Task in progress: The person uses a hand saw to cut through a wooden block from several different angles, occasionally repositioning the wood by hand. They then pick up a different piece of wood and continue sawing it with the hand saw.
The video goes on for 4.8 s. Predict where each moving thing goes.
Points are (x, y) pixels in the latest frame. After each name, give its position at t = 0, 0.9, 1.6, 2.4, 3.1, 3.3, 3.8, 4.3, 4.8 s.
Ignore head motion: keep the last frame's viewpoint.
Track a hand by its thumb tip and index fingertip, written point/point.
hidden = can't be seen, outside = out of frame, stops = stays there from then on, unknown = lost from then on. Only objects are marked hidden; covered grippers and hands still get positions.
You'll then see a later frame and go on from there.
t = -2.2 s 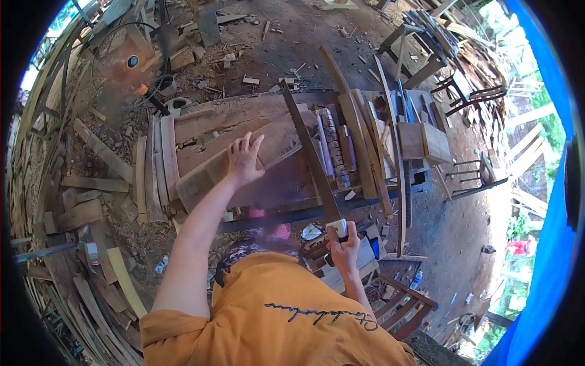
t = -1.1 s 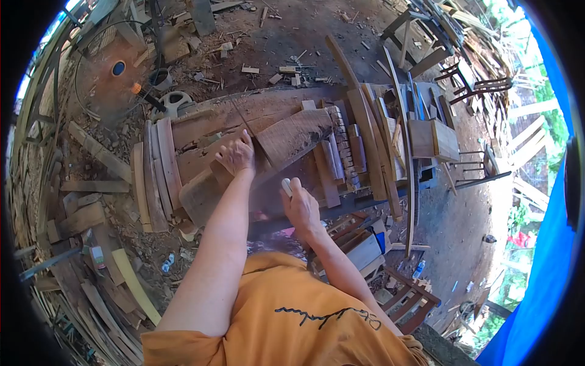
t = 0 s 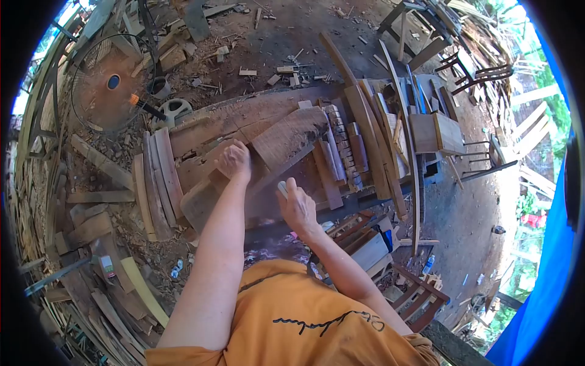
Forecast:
hand saw with white handle: (259, 153) (267, 167) (265, 159) (263, 156) (263, 156) (282, 175) (287, 177) (291, 183) (286, 177)
right hand: (278, 192)/(289, 187) (290, 212)/(301, 209) (289, 203)/(299, 197) (284, 190)/(294, 186) (286, 187)/(295, 182) (315, 216)/(323, 209) (318, 218)/(327, 214) (318, 218)/(326, 212) (312, 215)/(320, 208)

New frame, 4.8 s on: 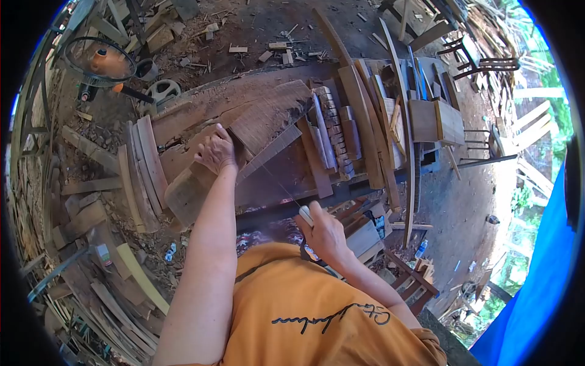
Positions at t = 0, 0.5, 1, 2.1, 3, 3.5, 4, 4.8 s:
hand saw with white handle: (268, 171) (264, 170) (261, 167) (244, 146) (242, 141) (244, 145) (247, 145) (269, 168)
left hand: (219, 125)/(218, 140) (220, 125)/(218, 139) (221, 124)/(219, 138) (221, 124)/(219, 137) (226, 131)/(221, 133) stops
right hand: (295, 213)/(305, 204) (292, 209)/(301, 202) (288, 208)/(299, 202) (271, 185)/(281, 179) (256, 166)/(263, 157) (261, 170)/(269, 161) (258, 170)/(267, 163) (284, 201)/(292, 197)

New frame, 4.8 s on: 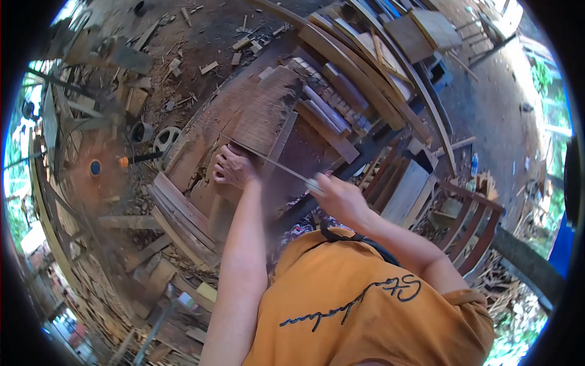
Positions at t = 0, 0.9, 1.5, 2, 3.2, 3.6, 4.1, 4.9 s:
hand saw with white handle: (277, 165) (252, 144) (275, 154) (277, 154) (289, 167) (265, 149) (259, 148) (247, 111)
wooden block with rough bark edge: (254, 133) (259, 128) (251, 130) (250, 130) (258, 130) (261, 131) (269, 131) (266, 145)
left hand: (230, 147)/(227, 150) (234, 141)/(228, 148) (228, 144)/(221, 149) (228, 143)/(219, 148) (232, 141)/(226, 146) (236, 139)/(227, 142) (237, 138)/(234, 145) (258, 162)/(238, 153)
right hand: (307, 188)/(312, 181) (295, 174)/(296, 168) (320, 186)/(320, 181) (319, 185)/(318, 179) (323, 198)/(325, 191) (304, 185)/(304, 179) (291, 186)/(299, 179) (312, 187)/(319, 183)

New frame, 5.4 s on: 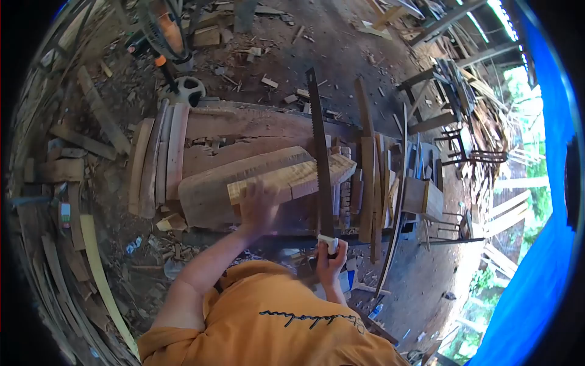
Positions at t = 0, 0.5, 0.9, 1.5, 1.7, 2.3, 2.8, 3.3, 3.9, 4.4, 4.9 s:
hand saw with white handle: (323, 165) (308, 184) (312, 187) (311, 181) (302, 184) (292, 187) (297, 182) (287, 191) (292, 197) (293, 201) (280, 178)
wooden block with rough bark edge: (291, 180) (297, 186) (300, 188) (286, 169) (284, 166) (285, 178) (282, 181) (285, 174) stops
left hand: (275, 202)/(275, 188) (283, 213)/(281, 196) (287, 213)/(284, 196) (273, 188)/(257, 163) (273, 171)/(257, 158) (274, 178)/(259, 173) (274, 208)/(256, 173) (259, 168)/(251, 167) (259, 164)/(252, 169) (259, 164)/(253, 170) (257, 173)/(252, 164)
right hand: (319, 245)/(328, 246) (329, 242)/(337, 237) (336, 242)/(343, 238) (335, 239)/(342, 233) (330, 241)/(338, 234) (318, 236)/(326, 230) (315, 238)/(321, 237) (310, 244)/(318, 242) (321, 252)/(329, 248) (320, 252)/(328, 250) (304, 227)/(311, 224)

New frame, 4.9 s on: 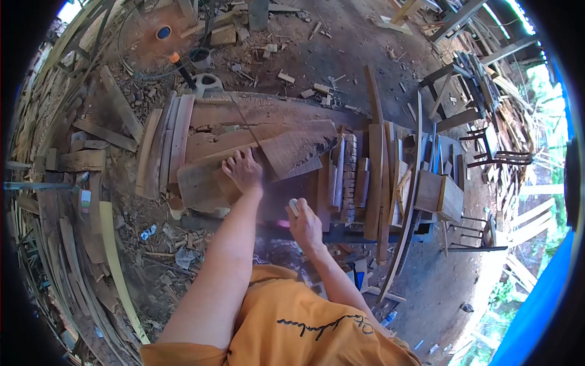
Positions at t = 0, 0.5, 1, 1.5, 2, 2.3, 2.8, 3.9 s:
hand saw with white handle: (266, 159) (267, 157) (271, 165) (273, 167) (270, 164) (278, 171) (284, 180) (268, 151)
left hand: (250, 157)/(246, 148) (251, 154)/(248, 152) (253, 154)/(247, 149) (254, 150)/(250, 150) (255, 152)/(251, 148) (253, 147)/(249, 147) (251, 143)/(246, 145) (259, 144)/(254, 145)
right hand: (291, 212)/(299, 210) (291, 210)/(301, 211) (297, 220)/(306, 220) (293, 217)/(303, 215) (291, 218)/(302, 216) (307, 232)/(318, 233) (313, 236)/(323, 234) (277, 194)/(287, 193)

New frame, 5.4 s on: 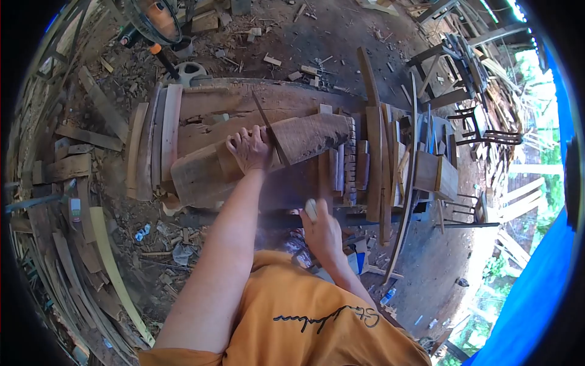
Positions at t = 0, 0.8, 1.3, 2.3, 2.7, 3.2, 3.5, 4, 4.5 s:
hand saw with white handle: (283, 156) (278, 140) (276, 138) (281, 152) (290, 159) (285, 157) (284, 159) (298, 189) (302, 185)
right hand: (300, 214)/(312, 208) (290, 188)/(301, 184) (287, 183)/(298, 180) (289, 184)/(299, 182) (297, 198)/(305, 196) (289, 188)/(299, 186) (287, 194)/(299, 190) (311, 234)/(319, 232) (312, 226)/(318, 226)

